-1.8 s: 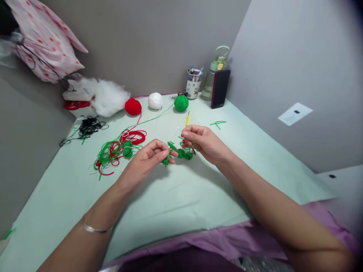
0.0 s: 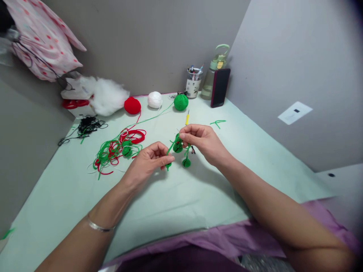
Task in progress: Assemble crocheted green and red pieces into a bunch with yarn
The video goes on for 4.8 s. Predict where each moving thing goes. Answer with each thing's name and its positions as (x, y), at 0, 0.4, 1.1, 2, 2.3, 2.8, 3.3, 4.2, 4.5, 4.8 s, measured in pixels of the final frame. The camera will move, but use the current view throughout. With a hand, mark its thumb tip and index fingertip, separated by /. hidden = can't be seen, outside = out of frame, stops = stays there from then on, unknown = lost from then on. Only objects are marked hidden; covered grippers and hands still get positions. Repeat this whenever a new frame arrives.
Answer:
green and red crocheted piece: (175, 148) (176, 140) (175, 153) (168, 153) (170, 155) (171, 157) (171, 157) (174, 160) (172, 151) (170, 151)
small green crocheted ball: (186, 162) (185, 152) (187, 155) (187, 156) (174, 167) hidden hidden hidden hidden hidden
left hand: (175, 157)/(168, 156) (171, 149)/(173, 150) (172, 152)/(177, 155) (169, 148)/(176, 151) (170, 149)/(176, 153) (170, 150)/(175, 154) (168, 148)/(174, 153) (173, 151)/(174, 155) (168, 145)/(171, 145) (169, 153)/(176, 140)
right hand: (179, 135)/(180, 138) (184, 129)/(186, 132) (177, 141)/(178, 146) (183, 132)/(183, 133) (178, 141)/(181, 142) (176, 143)/(178, 145) (177, 144)/(178, 148) (172, 149)/(174, 152) (174, 141)/(177, 146) (168, 148)/(171, 153)

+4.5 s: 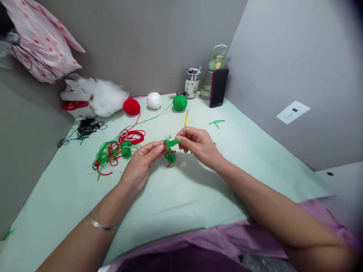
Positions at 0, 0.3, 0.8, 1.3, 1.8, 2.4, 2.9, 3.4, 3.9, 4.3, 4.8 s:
green and red crocheted piece: (170, 151) (169, 152) (170, 150) (168, 168) (172, 170) (170, 161) (163, 162) (163, 159) (163, 158) stops
metal yarn needle: hidden hidden hidden (171, 149) (178, 140) (176, 139) (175, 139) (167, 143) (167, 144) (169, 144) (170, 148)
left hand: (166, 146)/(170, 145) (168, 153)/(175, 141) (167, 151)/(175, 146) (172, 153)/(173, 160) (177, 160)/(178, 163) (171, 151)/(174, 144) (156, 137)/(163, 145) (151, 135)/(164, 143) (152, 136)/(164, 143) (161, 142)/(160, 138) (169, 152)/(166, 142)
right hand: (172, 141)/(175, 146) (167, 148)/(170, 153) (174, 138)/(175, 138) (172, 146)/(175, 148) (181, 131)/(182, 137) (185, 130)/(181, 124) (179, 137)/(178, 137) (177, 142)/(172, 144) (177, 143)/(172, 146) (176, 144)/(172, 146) (171, 149)/(173, 149)

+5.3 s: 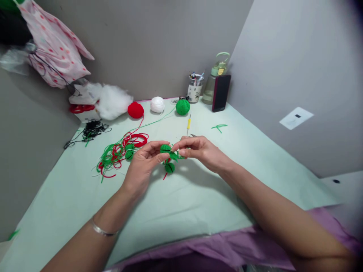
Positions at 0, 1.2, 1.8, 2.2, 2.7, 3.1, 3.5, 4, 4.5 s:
green and red crocheted piece: (169, 161) (168, 162) (169, 161) (170, 162) (177, 170) (177, 172) (177, 173) (178, 176) (180, 177)
metal yarn needle: (172, 151) hidden (173, 151) (176, 150) (179, 150) (181, 146) hidden hidden hidden
left hand: (171, 154)/(168, 145) (175, 157)/(172, 148) (168, 148)/(169, 146) (171, 151)/(174, 148) (177, 156)/(185, 158) (180, 158)/(187, 162) (180, 159)/(184, 168) (183, 165)/(187, 167) (185, 165)/(186, 163)
right hand: (178, 152)/(173, 152) (173, 156)/(177, 155) (172, 155)/(174, 151) (173, 152)/(178, 153) (179, 145)/(181, 147) (181, 139)/(184, 143) (183, 139)/(183, 139) (187, 133)/(187, 136) (189, 130)/(185, 134)

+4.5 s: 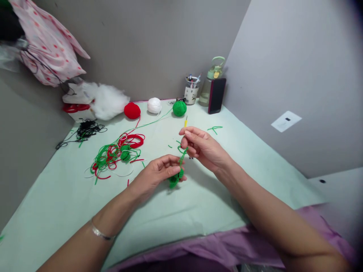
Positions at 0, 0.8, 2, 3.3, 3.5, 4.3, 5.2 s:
green and red crocheted piece: (175, 178) (168, 170) (165, 165) (168, 170) (168, 172) (166, 174) (163, 168)
orange thread snips: (207, 149) (207, 149) (207, 149) (207, 149) (207, 149) (207, 149) (195, 132)
metal yarn needle: hidden (182, 138) (169, 151) (173, 151) (181, 144) hidden hidden
left hand: (181, 166)/(182, 164) (169, 156)/(168, 146) (166, 154)/(162, 146) (174, 160)/(174, 159) (174, 159)/(174, 159) (167, 159)/(174, 159) (162, 150)/(163, 139)
right hand: (185, 132)/(181, 135) (183, 135)/(181, 138) (173, 152)/(171, 156) (174, 147)/(177, 150) (178, 139)/(180, 143) (192, 126)/(196, 132) (198, 140)/(197, 141)

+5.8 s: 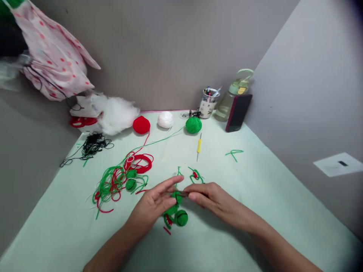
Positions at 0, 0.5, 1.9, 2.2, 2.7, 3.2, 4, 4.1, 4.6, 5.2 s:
green and red crocheted piece: (175, 212) (176, 225) outside stops
orange thread snips: (186, 193) (184, 211) (240, 215) hidden hidden hidden hidden hidden hidden hidden
metal yarn needle: hidden hidden hidden hidden (201, 175) (174, 195) (177, 185) (166, 187) (180, 200) (190, 168)
green and red yarn scraps: (196, 176) (196, 176) (196, 176) (193, 177) (199, 187) (198, 189) (185, 185) (184, 185) (178, 206) (166, 192)
left hand: (177, 198)/(180, 178) (183, 211)/(186, 185) (167, 187)/(169, 171) (183, 188)/(180, 162) (208, 187)/(210, 172) (180, 203)/(182, 193) (174, 191)/(179, 188) (168, 189)/(171, 194) (184, 199)/(192, 203) (164, 186)/(172, 173)
right hand: (190, 194)/(184, 203) (190, 203)/(190, 215) (212, 166)/(210, 164) (200, 180)/(195, 182) (202, 184)/(200, 184) (205, 199)/(202, 189) (191, 195)/(191, 195) (193, 194)/(193, 193) (185, 208)/(184, 206) (199, 176)/(191, 174)

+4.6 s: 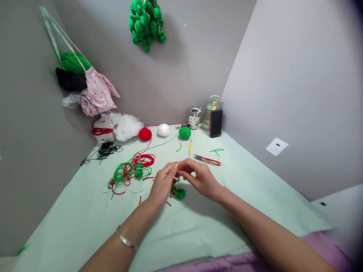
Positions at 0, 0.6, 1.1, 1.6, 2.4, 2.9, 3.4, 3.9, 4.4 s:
metal yarn needle: (176, 168) (184, 160) hidden hidden hidden hidden hidden hidden hidden
green and red yarn scraps: (176, 177) (167, 170) (181, 165) (176, 164) stops
left hand: (179, 165)/(185, 172) (166, 159)/(171, 154) (177, 171)/(184, 167) (175, 169)/(178, 158) (175, 170)/(180, 158) (176, 170)/(181, 159) stops
right hand: (180, 171)/(180, 171) (191, 165)/(186, 165) (184, 162)/(185, 163) (184, 169)/(177, 168) (183, 167)/(180, 170) (183, 168)/(177, 168) (183, 169)/(177, 171) stops

